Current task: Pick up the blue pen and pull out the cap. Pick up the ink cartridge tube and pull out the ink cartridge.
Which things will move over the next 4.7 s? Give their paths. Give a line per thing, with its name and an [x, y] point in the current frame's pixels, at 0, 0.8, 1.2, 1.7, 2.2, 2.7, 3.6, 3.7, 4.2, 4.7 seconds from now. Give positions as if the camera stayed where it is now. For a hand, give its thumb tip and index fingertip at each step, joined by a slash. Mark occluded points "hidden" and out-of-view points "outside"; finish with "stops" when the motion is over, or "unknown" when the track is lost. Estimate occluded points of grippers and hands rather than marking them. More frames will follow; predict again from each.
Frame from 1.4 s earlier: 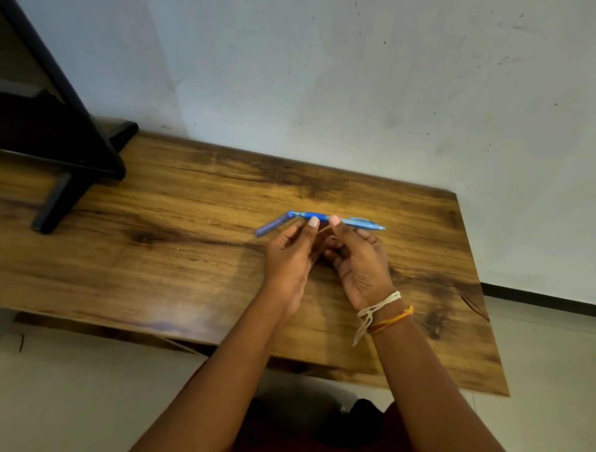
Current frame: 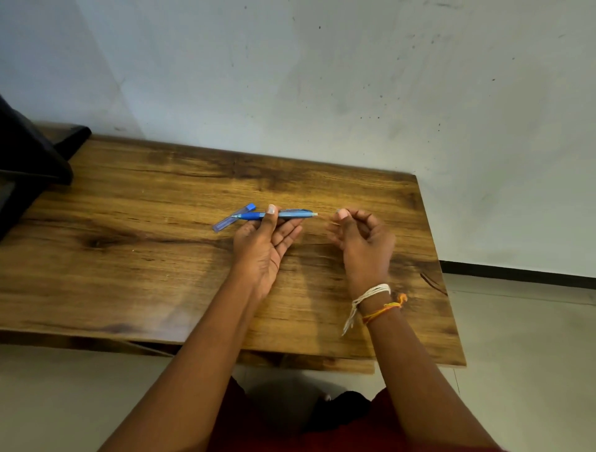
blue mechanical pen: [277, 214] [280, 214] [281, 214] [278, 213] [279, 211] [282, 211] [290, 211] [303, 207] [306, 213] [301, 211]
translucent purple refill tube: [229, 221] [229, 221] [229, 221] [229, 221] [229, 221] [229, 221] [229, 221] [229, 221] [230, 217] [257, 222]
small blue square tube cap: [250, 207] [250, 207] [250, 207] [250, 207] [250, 207] [250, 207] [250, 207] [250, 207] [248, 206] [282, 214]
tiny white eraser plug: [315, 214] [318, 220] [317, 218] [318, 222] [357, 210] [367, 230] stops
left hand: [275, 206]/[284, 210] [278, 204]/[287, 209] [277, 205]/[286, 207] [294, 211]/[297, 213] [293, 209]/[297, 211] [295, 209]/[300, 214] [299, 215]/[305, 216] [296, 216]/[300, 214] [235, 219]/[222, 203] [246, 224]/[254, 215]
right hand: [344, 213]/[343, 210] [358, 228]/[363, 223] [316, 223]/[318, 219] [317, 224]/[319, 222] [359, 211]/[361, 208] [369, 226]/[373, 226] [314, 227]/[319, 219] [321, 222]/[326, 217] [306, 223]/[322, 217] [273, 218]/[281, 211]

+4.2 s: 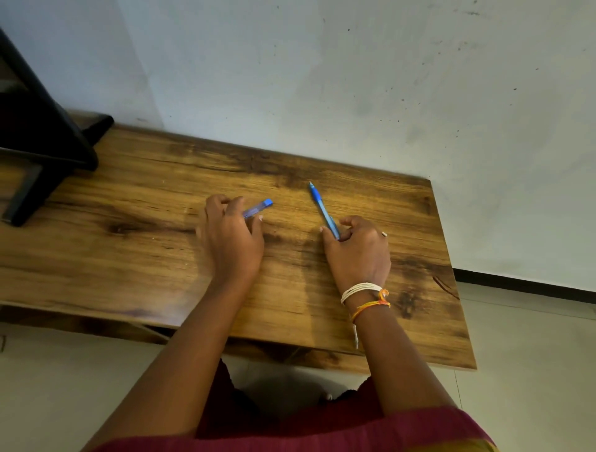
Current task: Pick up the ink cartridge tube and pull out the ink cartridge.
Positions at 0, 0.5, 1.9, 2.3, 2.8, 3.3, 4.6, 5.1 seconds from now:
blue mechanical pen: [325, 212] [306, 208] stops
translucent purple refill tube: [250, 212] [274, 219] [249, 212] [231, 209] [203, 205] [197, 210] [201, 205] [202, 208]
small blue square tube cap: [267, 202] [297, 212] [273, 216] [257, 213] [260, 218] [261, 223] stops
left hand: [256, 214]/[244, 199] [267, 220]/[274, 212] [258, 206]/[259, 208] [240, 203]/[245, 206] [211, 199]/[219, 201] [207, 205]/[213, 207] [211, 202]/[213, 194] [211, 203]/[213, 203]
right hand: [325, 222]/[340, 218] [292, 215]/[300, 209] [278, 217]/[273, 219] [264, 213]/[261, 216] [268, 214]/[272, 221] [272, 215]/[274, 224] [232, 225]/[225, 219] [230, 225]/[230, 217]

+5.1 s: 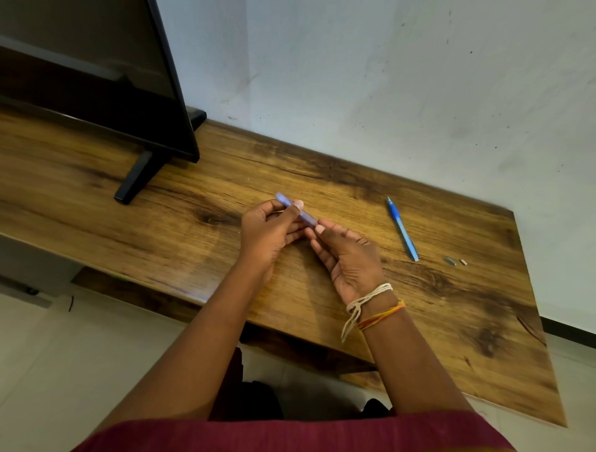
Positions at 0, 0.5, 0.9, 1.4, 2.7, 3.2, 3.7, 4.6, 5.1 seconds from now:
translucent purple refill tube: [296, 210] [301, 210] [299, 210] [302, 210] [305, 203] [310, 204] [315, 208] [330, 219] [329, 215]
thin dark refill lead: hidden [329, 213] [327, 209] [330, 206] [344, 201] [344, 201] [340, 205] hidden hidden
left hand: [300, 205]/[300, 206] [306, 205]/[307, 207] [303, 203]/[310, 206] [305, 204]/[313, 209] [301, 203]/[303, 204] [305, 204]/[308, 204] [311, 207]/[314, 205] [332, 217]/[334, 219] [332, 212]/[333, 217]
right hand: [316, 229]/[315, 222] [338, 214]/[340, 207] [337, 210]/[343, 198] [342, 206]/[348, 197] [366, 205]/[368, 201] [368, 203]/[367, 199] [359, 202]/[363, 196] [337, 209]/[345, 201] [337, 208]/[344, 201]

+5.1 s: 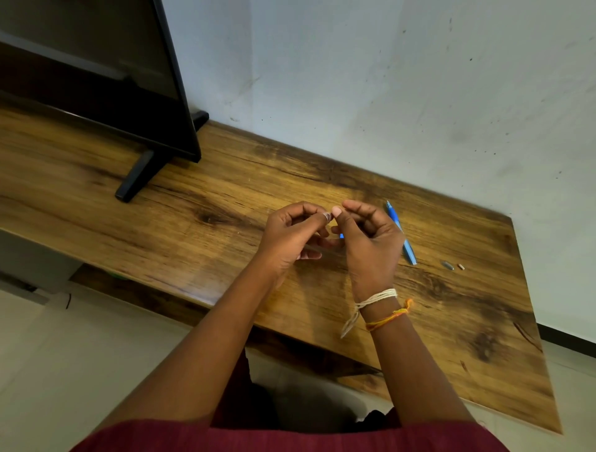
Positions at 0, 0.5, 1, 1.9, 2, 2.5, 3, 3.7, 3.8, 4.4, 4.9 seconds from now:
translucent purple refill tube: [328, 216] hidden hidden hidden hidden hidden hidden hidden hidden [321, 239] [299, 237]
thin dark refill lead: hidden hidden hidden hidden hidden [339, 213] [339, 213] [365, 214] [367, 213] [372, 216] [420, 227]
left hand: [331, 214]/[332, 219] [329, 214]/[331, 219] [328, 213]/[330, 218] [330, 212]/[334, 220] [330, 212]/[335, 219] [335, 214]/[340, 218] [333, 213]/[336, 216] [330, 218]/[332, 216] [326, 218]/[333, 218] [339, 239]/[340, 234] [375, 240]/[370, 233]
right hand: [336, 210]/[343, 203] [335, 213]/[330, 212] [337, 212]/[331, 213] [334, 212]/[329, 215] [336, 209]/[334, 214] [347, 207]/[343, 213] [346, 211]/[341, 212] [383, 211]/[382, 216] [384, 212]/[383, 215] [388, 216]/[387, 219] [437, 228]/[439, 235]

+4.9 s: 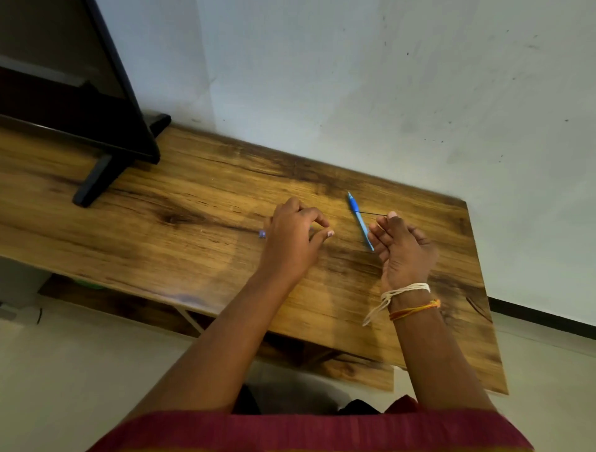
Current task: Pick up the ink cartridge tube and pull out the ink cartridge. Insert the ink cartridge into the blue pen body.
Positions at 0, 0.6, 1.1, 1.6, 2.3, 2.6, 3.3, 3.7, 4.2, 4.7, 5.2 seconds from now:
blue mechanical pen: [361, 223] [365, 222] [368, 217] [357, 205] [328, 206] [326, 206] [326, 209] [366, 212] [373, 217] [384, 224] [381, 223]
tiny white eraser plug: [417, 249] [417, 249] [417, 249] [417, 249] [417, 249] [417, 249] [417, 249] [417, 249] [417, 249] [417, 249] [406, 237]
thin dark refill lead: [372, 213] [402, 226] [407, 228] [398, 216] [376, 210] [373, 210] [371, 210] hidden hidden hidden hidden
left hand: [332, 228]/[327, 222] [379, 228]/[364, 239] [370, 226]/[358, 240] [366, 210]/[369, 218] [349, 201]/[355, 210] [350, 201]/[355, 210] [360, 203]/[363, 211] [371, 202]/[374, 211] [377, 209]/[385, 220] [389, 216]/[395, 228] [386, 216]/[394, 230]
right hand: [388, 213]/[390, 220] [419, 233]/[417, 231] [424, 236]/[422, 234] [416, 222]/[415, 223] [397, 209]/[396, 213] [392, 209]/[391, 212] [383, 208]/[384, 206] [378, 209]/[380, 197] [431, 221]/[431, 212] [423, 252]/[422, 247] [419, 247]/[418, 249]

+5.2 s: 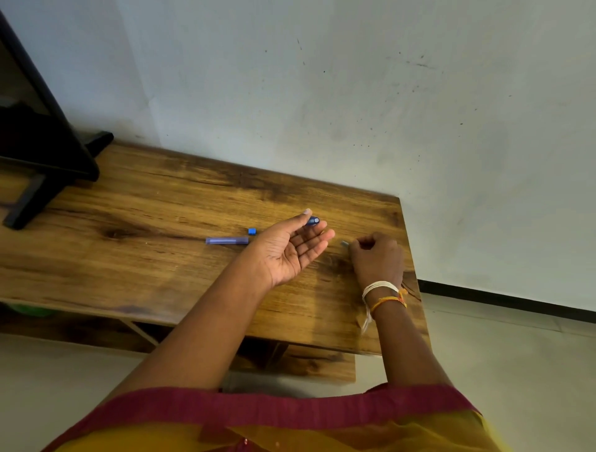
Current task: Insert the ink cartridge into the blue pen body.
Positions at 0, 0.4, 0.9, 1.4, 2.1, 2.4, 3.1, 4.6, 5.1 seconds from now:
blue mechanical pen: [312, 221] [309, 218] [289, 215] [286, 213] [279, 218] [276, 218] [273, 217] [271, 211] [278, 211]
small translucent blue pen cap: [345, 244] [345, 244] [345, 244] [345, 244] [345, 244] [343, 245] [314, 219] [311, 218] [315, 221]
tiny white eraser plug: [339, 232] [322, 219] [320, 218] [322, 222] [313, 222] [308, 222] [309, 218] hidden hidden
left hand: [316, 214]/[324, 226] [313, 210]/[318, 222] [313, 209]/[317, 220] [314, 214]/[315, 220] [306, 214]/[309, 222] [302, 215]/[305, 222] [302, 211]/[304, 218] [299, 208]/[300, 215] [304, 210]/[306, 214]
right hand: [355, 240]/[355, 243] [323, 218]/[320, 208] [321, 217]/[326, 208] [324, 223]/[324, 216] [345, 247]/[352, 234] [344, 245]/[344, 241] [315, 218]/[320, 210] stops

